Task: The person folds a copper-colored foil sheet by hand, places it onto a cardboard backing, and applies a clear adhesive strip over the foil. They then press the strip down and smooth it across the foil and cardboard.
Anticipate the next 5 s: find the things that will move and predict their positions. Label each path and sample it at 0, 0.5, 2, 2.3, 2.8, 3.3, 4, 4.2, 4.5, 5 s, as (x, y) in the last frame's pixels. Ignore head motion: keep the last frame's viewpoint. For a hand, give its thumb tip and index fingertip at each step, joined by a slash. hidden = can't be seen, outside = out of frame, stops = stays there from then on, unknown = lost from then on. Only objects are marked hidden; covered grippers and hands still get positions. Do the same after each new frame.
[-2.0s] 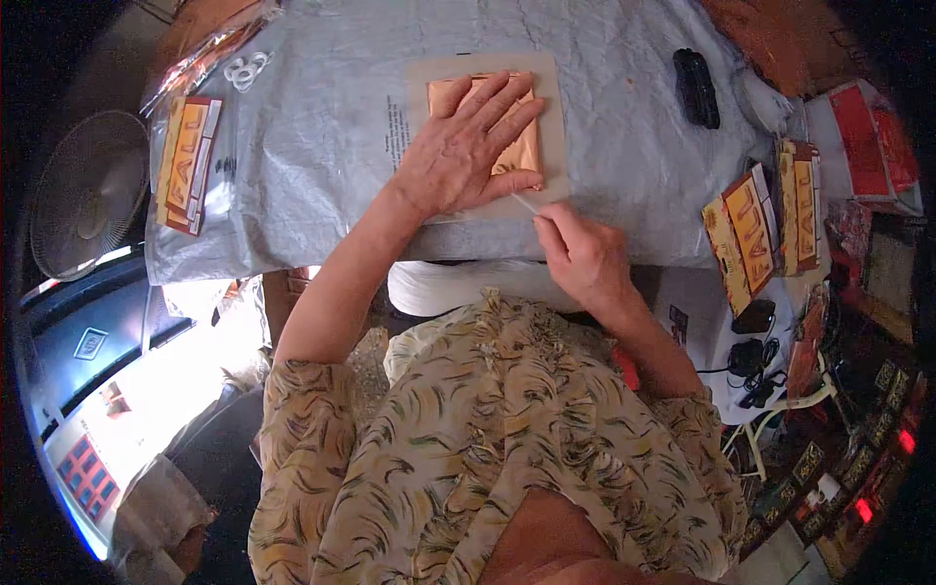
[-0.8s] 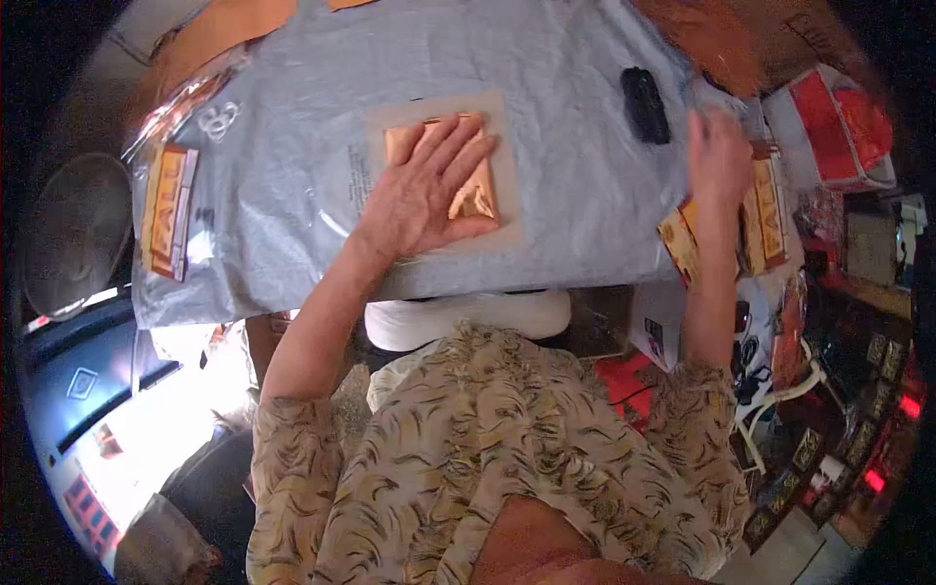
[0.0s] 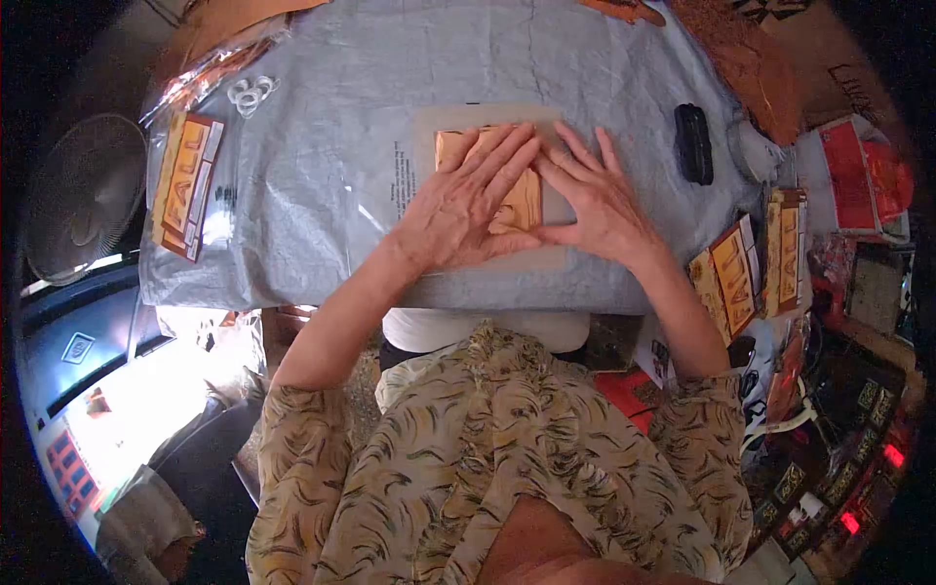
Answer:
thin translucent plastic straw: hidden hidden hidden hidden (563, 111) (549, 120) (534, 103) stops
left hand: (537, 246)/(536, 138) (528, 235)/(536, 146) (534, 240)/(537, 154) (533, 241)/(535, 154) (533, 239)/(528, 147) (529, 238)/(525, 148) stops
right hand: (535, 231)/(533, 146) (535, 246)/(533, 145) (757, 142)/(759, 135) (748, 132)/(750, 121) (592, 100)/(589, 94) (571, 104)/(565, 103) (558, 101)/(543, 93) stops

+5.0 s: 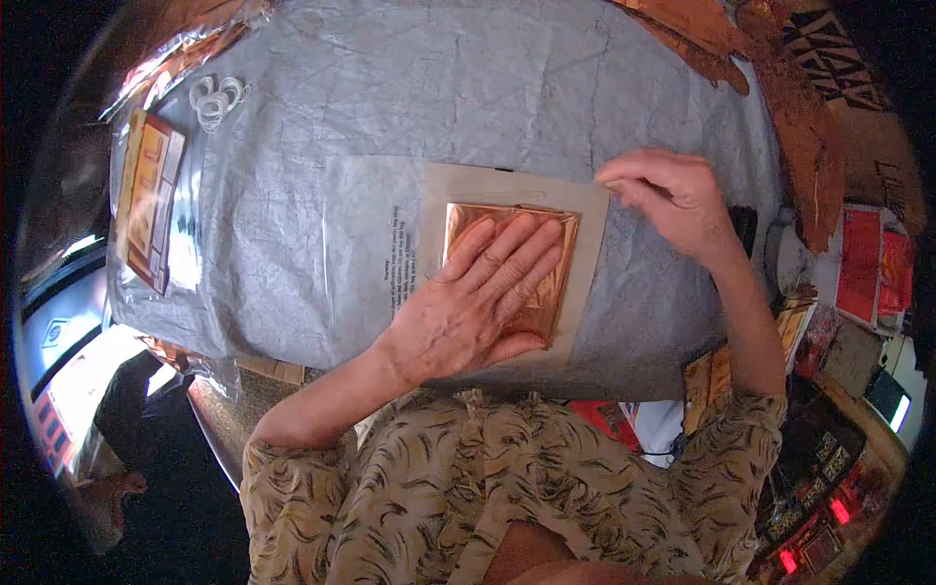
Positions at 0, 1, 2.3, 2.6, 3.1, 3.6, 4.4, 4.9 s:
thin translucent plastic straw: (584, 184) (580, 188) (709, 255) hidden hidden hidden hidden hidden
left hand: (537, 347)/(554, 246) (541, 345)/(556, 243) (546, 347)/(566, 254) (547, 347)/(571, 266) (546, 350)/(560, 262) (510, 331)/(537, 257) (532, 311)/(566, 246) (552, 323)/(590, 258)
right hand: (615, 186)/(601, 179) (613, 186)/(598, 179) (726, 270)/(726, 254) (790, 302)/(800, 291) (538, 317)/(563, 248) (534, 340)/(569, 242) (530, 332)/(566, 238) (606, 329)/(642, 279)

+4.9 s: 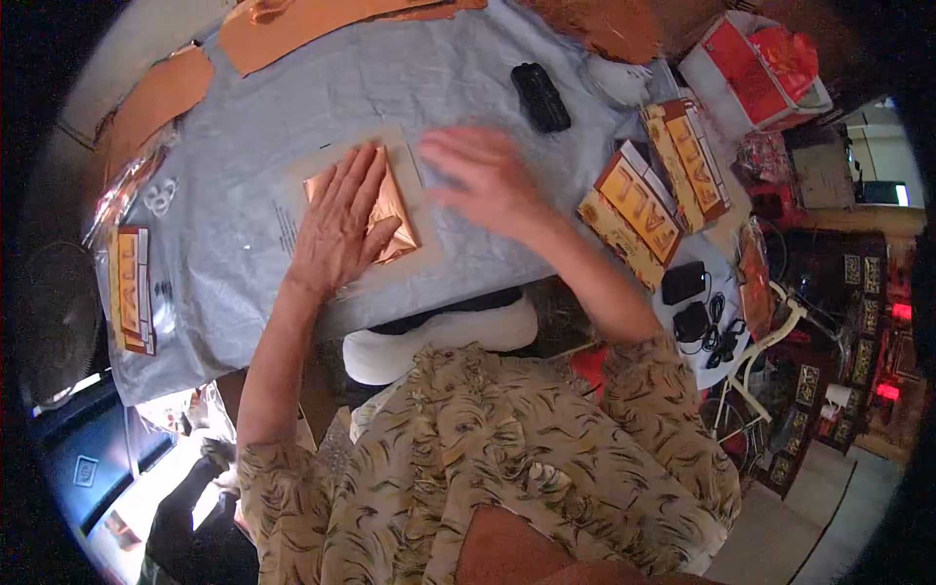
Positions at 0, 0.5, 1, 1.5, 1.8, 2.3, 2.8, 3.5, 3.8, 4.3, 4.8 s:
thin translucent plastic straw: hidden hidden hidden (435, 243) (441, 250) (410, 264) (406, 264) (401, 266) (401, 268) hidden hidden
left hand: (394, 217)/(380, 153) (394, 221)/(381, 162) (395, 226)/(380, 163) (395, 227)/(380, 164) (395, 227)/(381, 164) (394, 228)/(379, 164) (399, 234)/(382, 164) (406, 240)/(383, 164) stops
right hand: (431, 195)/(428, 145) (591, 110)/(589, 96) (588, 100)/(600, 96) (456, 251)/(446, 230) (469, 260)/(465, 247) (434, 272)/(431, 260) (428, 276)/(424, 267) (407, 283)/(416, 283) (417, 289)/(418, 289) (486, 268)/(490, 262) (564, 146)/(575, 133)

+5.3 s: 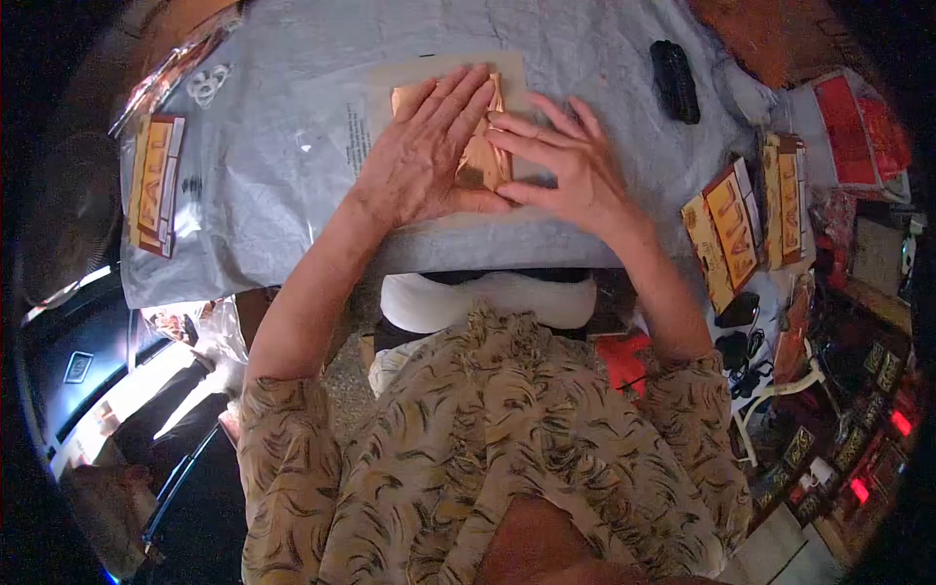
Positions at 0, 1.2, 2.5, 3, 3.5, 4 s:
folded copper foil on cardboard backing: (452, 139) (452, 139) (439, 110) (413, 136) (411, 134) (433, 123)
clear plastic bag with printed text: (348, 142) (348, 142) (322, 109) (325, 140) (341, 130) (367, 121)
left hand: (505, 205)/(490, 80) (497, 210)/(469, 74) (262, 176)/(285, 118) (387, 155)/(412, 109) (409, 142)/(438, 106) (367, 134)/(396, 85)
right hand: (512, 186)/(497, 133) (515, 112)/(534, 97) (498, 128)/(496, 135) (462, 154)/(459, 157) (461, 151)/(458, 128) (482, 139)/(482, 117)

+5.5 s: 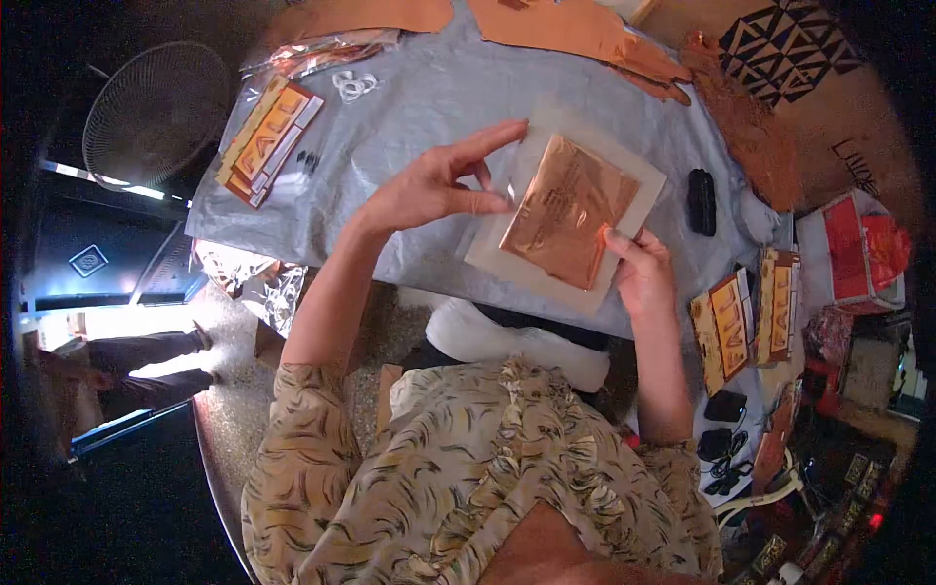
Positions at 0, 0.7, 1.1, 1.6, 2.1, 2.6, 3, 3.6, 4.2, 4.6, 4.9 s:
folded copper foil on cardboard backing: (570, 209) (552, 207) (557, 211) stops
clear plastic bag with printed text: (550, 202) (534, 203) (540, 205) (539, 212) (502, 194) (501, 201) (503, 197) (497, 189) stops
thin translucent plastic straw: hidden hidden hidden hidden hidden hidden hidden hidden (719, 235) (607, 281) (592, 278)
left hand: (504, 208)/(523, 129) (501, 215)/(509, 144) (511, 212)/(507, 140) (499, 177)/(504, 192) (469, 169)/(470, 184) (486, 173)/(485, 160) (587, 218)/(608, 189) (596, 227)/(614, 192) (596, 232)/(610, 191) (596, 239)/(611, 192) (593, 242)/(617, 199)
right hand: (611, 235)/(608, 220) (593, 221)/(590, 215) (591, 224)/(588, 214) (599, 229)/(594, 221) (601, 222)/(600, 212) (602, 220)/(607, 202) (600, 221)/(619, 210) (609, 222)/(639, 199) (722, 232)/(728, 239) (620, 296)/(622, 289) (604, 297)/(606, 289)

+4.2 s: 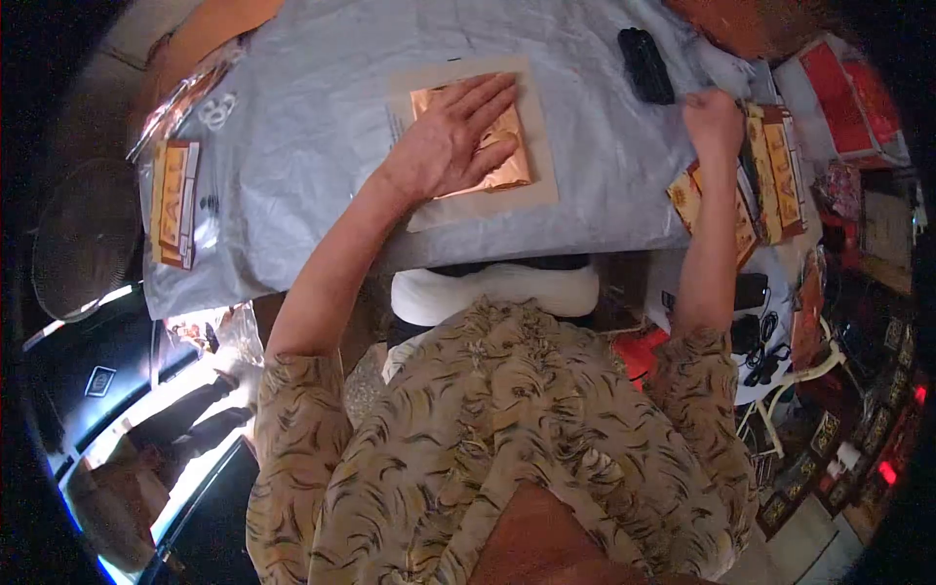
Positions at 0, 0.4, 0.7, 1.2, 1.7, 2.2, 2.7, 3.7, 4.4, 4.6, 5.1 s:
thin translucent plastic straw: (683, 99) (544, 198) (524, 200) (522, 200) (516, 200) (520, 203) (516, 202) hidden hidden hidden hidden
left hand: (511, 143)/(511, 90) (513, 152)/(512, 90) (512, 157)/(522, 96) (514, 161)/(520, 95) (518, 170)/(522, 96) (517, 169)/(522, 96) unknown
right hand: (685, 95)/(696, 102) (567, 211)/(567, 202) (546, 218)/(547, 208) (544, 218)/(544, 208) (529, 219)/(535, 217) (539, 225)/(544, 221) (532, 226)/(538, 225) (601, 209)/(605, 215) (520, 147)/(515, 120) (511, 123)/(510, 96) (535, 176)/(518, 90)

